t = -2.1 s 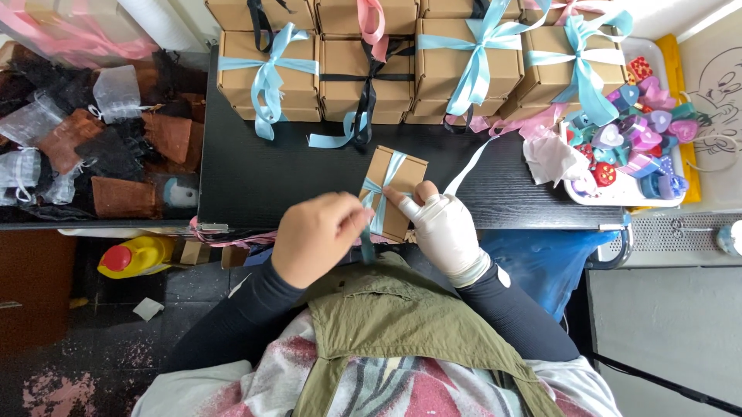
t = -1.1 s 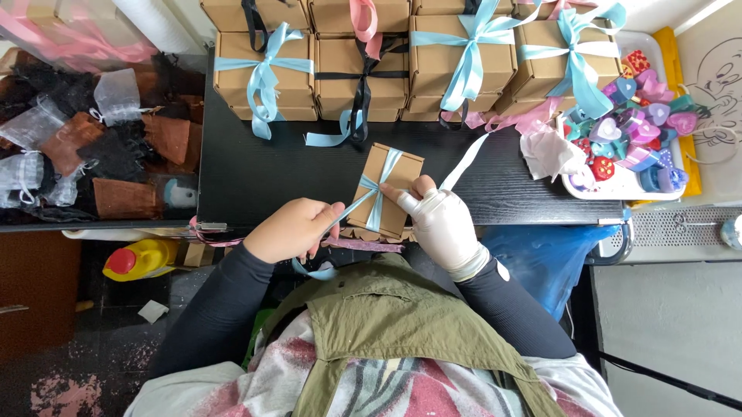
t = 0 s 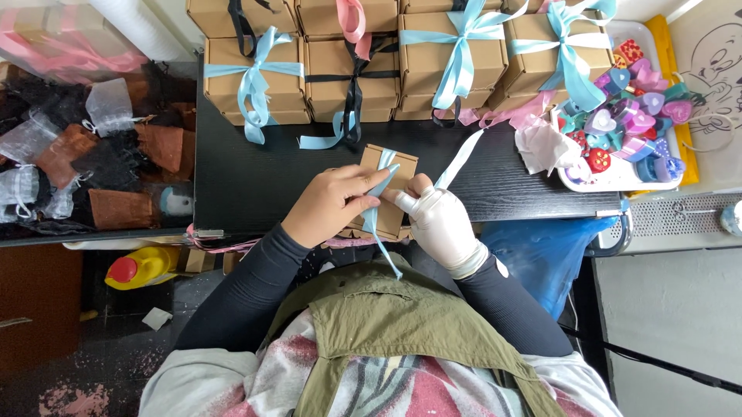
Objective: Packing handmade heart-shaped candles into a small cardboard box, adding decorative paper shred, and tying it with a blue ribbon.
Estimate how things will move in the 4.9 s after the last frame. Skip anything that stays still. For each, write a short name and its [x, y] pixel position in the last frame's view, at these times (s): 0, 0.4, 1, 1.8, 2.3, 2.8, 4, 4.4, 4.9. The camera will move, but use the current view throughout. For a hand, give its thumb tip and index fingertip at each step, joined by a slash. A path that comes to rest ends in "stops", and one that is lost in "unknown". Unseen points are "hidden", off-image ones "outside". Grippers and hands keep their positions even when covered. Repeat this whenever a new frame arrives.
closed small cardboard box: [384, 192] [390, 193] [397, 200] [398, 202] [399, 202] [397, 200] [395, 208] [393, 207] [405, 206]
light blue ribbon: [376, 195] [385, 200] [398, 209] [398, 213] [400, 212] [394, 207] [398, 210] [399, 207] [403, 206]
left hand: [377, 203]/[391, 171] [378, 196]/[368, 189] [391, 204]/[388, 200] [398, 208]/[392, 203] [396, 207]/[389, 192] [395, 208]/[382, 158] [399, 209]/[398, 204] [396, 209]/[388, 193] [359, 206]/[343, 183]
right hand: [409, 207]/[387, 193] [423, 209]/[400, 194] [476, 210]/[490, 210] [424, 202]/[430, 172] [435, 229]/[439, 228] [390, 193]/[387, 203] [404, 205]/[421, 199] [399, 228]/[399, 197] [434, 195]/[439, 207]

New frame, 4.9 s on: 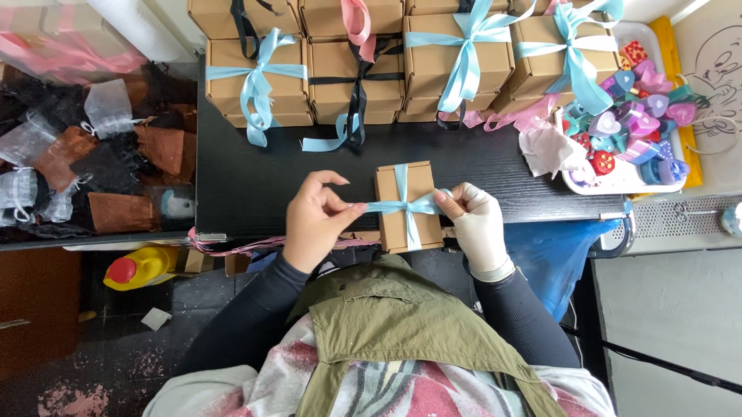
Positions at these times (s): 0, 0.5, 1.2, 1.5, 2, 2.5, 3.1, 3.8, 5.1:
closed small cardboard box: [408, 206] [408, 207] [412, 211] [406, 211] [303, 66] [349, 39] [363, 53] stops
light blue ribbon: [406, 206] [405, 206] [407, 211] [403, 210] [308, 59] [352, 30] [362, 49] stops
left hand: [362, 206]/[345, 184] [355, 212]/[338, 200] [404, 271]/[384, 178] [404, 264]/[388, 186] [358, 98]/[262, 72] [398, 65]/[311, 20] [340, 172]/[295, 144] [311, 197]/[283, 181] [297, 187]/[278, 165]
right hand: [437, 194]/[442, 206] [440, 191]/[442, 201] [435, 205]/[437, 179] [433, 197]/[433, 187] [473, 181]/[458, 175] [473, 173]/[456, 170] [485, 172]/[474, 179] [435, 225]/[447, 208] [480, 268]/[481, 235]

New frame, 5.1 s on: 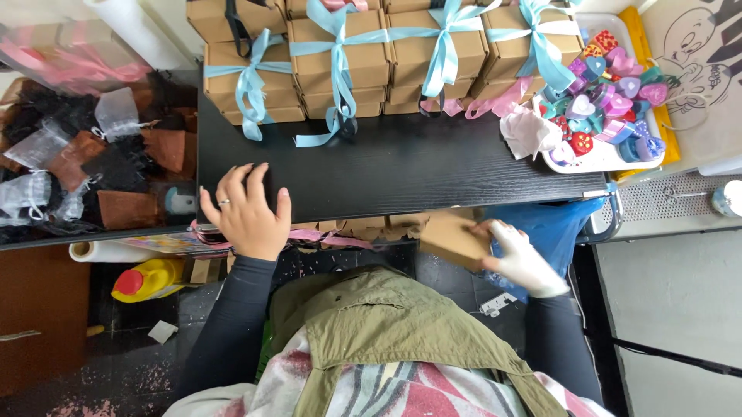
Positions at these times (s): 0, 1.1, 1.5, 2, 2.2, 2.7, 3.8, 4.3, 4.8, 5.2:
cardboard box with flap lid: [453, 240] [381, 174] [382, 148] [394, 152] stops
blue plastic bag: [543, 237] [543, 237] [537, 237] [543, 238] [541, 236] [535, 236] [527, 229] [523, 226] [525, 227] [517, 227]
clump of paper shred: hidden hidden hidden hidden hidden hidden [454, 235] [488, 238] [472, 242] [544, 231]
left hand: [282, 188]/[262, 167] [378, 242]/[354, 167] [376, 204]/[364, 159] [458, 275]/[466, 263] [453, 256]/[453, 244] [447, 272]/[446, 243] [447, 258]/[440, 229] [437, 252]/[438, 247] [441, 252]/[436, 253] [435, 248]/[429, 250]
right hand: [477, 263]/[476, 229] [460, 243]/[457, 228] [534, 242]/[555, 243] [489, 222]/[477, 221] [491, 220]/[476, 222] [466, 254]/[458, 244] [466, 232]/[465, 219] [501, 229]/[492, 223] [478, 246]/[468, 235] [530, 231]/[523, 230]

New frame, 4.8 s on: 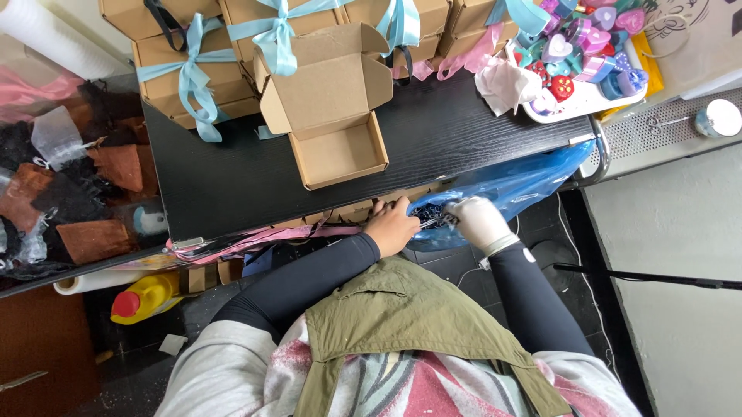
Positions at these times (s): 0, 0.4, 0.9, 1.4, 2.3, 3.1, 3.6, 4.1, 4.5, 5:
blue plastic bag: [496, 193] [489, 194] [505, 194] [489, 242] stops
clump of paper shred: [450, 214] [521, 193] [460, 233] [371, 237] [316, 237] [309, 179] [293, 175] [303, 178] [313, 171] [313, 174]
left hand: [418, 230]/[413, 231] [411, 227]/[406, 229] [421, 233]/[431, 218] [357, 170]/[399, 172] [284, 184]/[325, 136] [352, 185]/[340, 141] [331, 228]/[305, 194] [327, 236]/[312, 199] [336, 202]/[311, 182] [326, 204]/[302, 193]
right hand: [456, 218]/[445, 208] [507, 195]/[500, 195] [485, 196]/[474, 227] [365, 221]/[357, 189] [325, 301]/[315, 253] [377, 197]/[385, 160] [339, 210]/[332, 184] [359, 228]/[351, 183] [357, 215]/[359, 177] [362, 216]/[368, 177]

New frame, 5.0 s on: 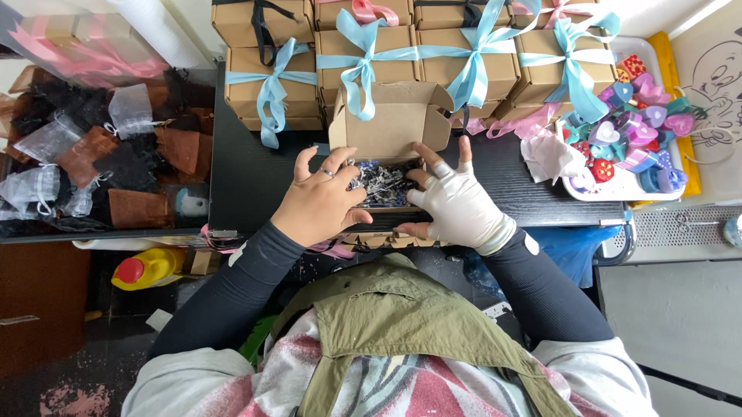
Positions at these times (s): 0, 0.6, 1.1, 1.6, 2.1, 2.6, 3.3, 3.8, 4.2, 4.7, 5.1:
clump of paper shred: [383, 184] [385, 192] [416, 188] stops
crumpled white tissue: [551, 156] [551, 156] [551, 156] [553, 156] [563, 199] [558, 209] [547, 232] [531, 200] [431, 213] [441, 231] [411, 275]
red dotted heart candle: hidden hidden hidden hidden [593, 158] [585, 161] [481, 237] [410, 225] [404, 216] [414, 241] [394, 226]
left hand: [375, 214]/[353, 200] [377, 224]/[360, 206] [370, 227]/[363, 214] [383, 232]/[379, 222] [397, 223]/[385, 192] [397, 224]/[388, 195] [404, 225]/[411, 209] [395, 237]/[429, 210] [397, 236]/[406, 185] [426, 264]/[414, 203] [397, 252]/[396, 201]
right hand: [402, 233]/[414, 198] [403, 234]/[412, 197] [393, 216]/[423, 185] [533, 176]/[551, 149] [577, 180]/[581, 165] [570, 178]/[596, 159] [494, 247]/[495, 219] [470, 227]/[491, 191] [429, 214]/[430, 182] [445, 237]/[475, 214] [428, 278]/[418, 271]

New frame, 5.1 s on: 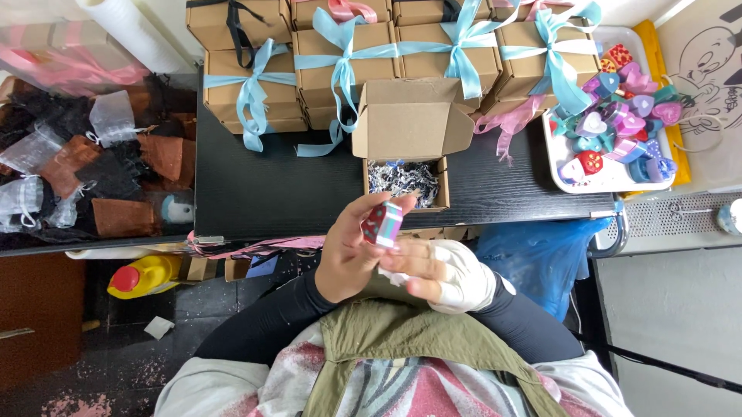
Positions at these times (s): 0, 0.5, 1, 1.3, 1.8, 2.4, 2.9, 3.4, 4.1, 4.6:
crumpled white tissue: [397, 273] [424, 258] [425, 266] [436, 251] hidden hidden hidden [466, 215] [482, 223] [423, 240]
red dotted heart candle: [381, 224] [410, 239] [414, 240] [397, 222] [323, 196] stops
purple and blue heart candle: [572, 170] [572, 170] [572, 170] [572, 170] [572, 170] [585, 174] [480, 211] [415, 242] [403, 249] [403, 226]
left hand: [387, 250]/[385, 198] [422, 258]/[412, 213] [420, 261]/[410, 212] [408, 247]/[384, 196] [334, 206]/[312, 169] [345, 208]/[303, 163] [411, 235]/[416, 202] [401, 242]/[430, 218] [381, 251]/[401, 217] [390, 230]/[402, 209]
right hand: [420, 274]/[409, 268] [448, 243]/[406, 196] [443, 250]/[398, 219] [444, 238]/[413, 221] [589, 175]/[613, 198] [560, 180]/[596, 182] [469, 228]/[480, 192] [455, 228]/[475, 193] [494, 230]/[493, 197] [405, 244]/[407, 220]

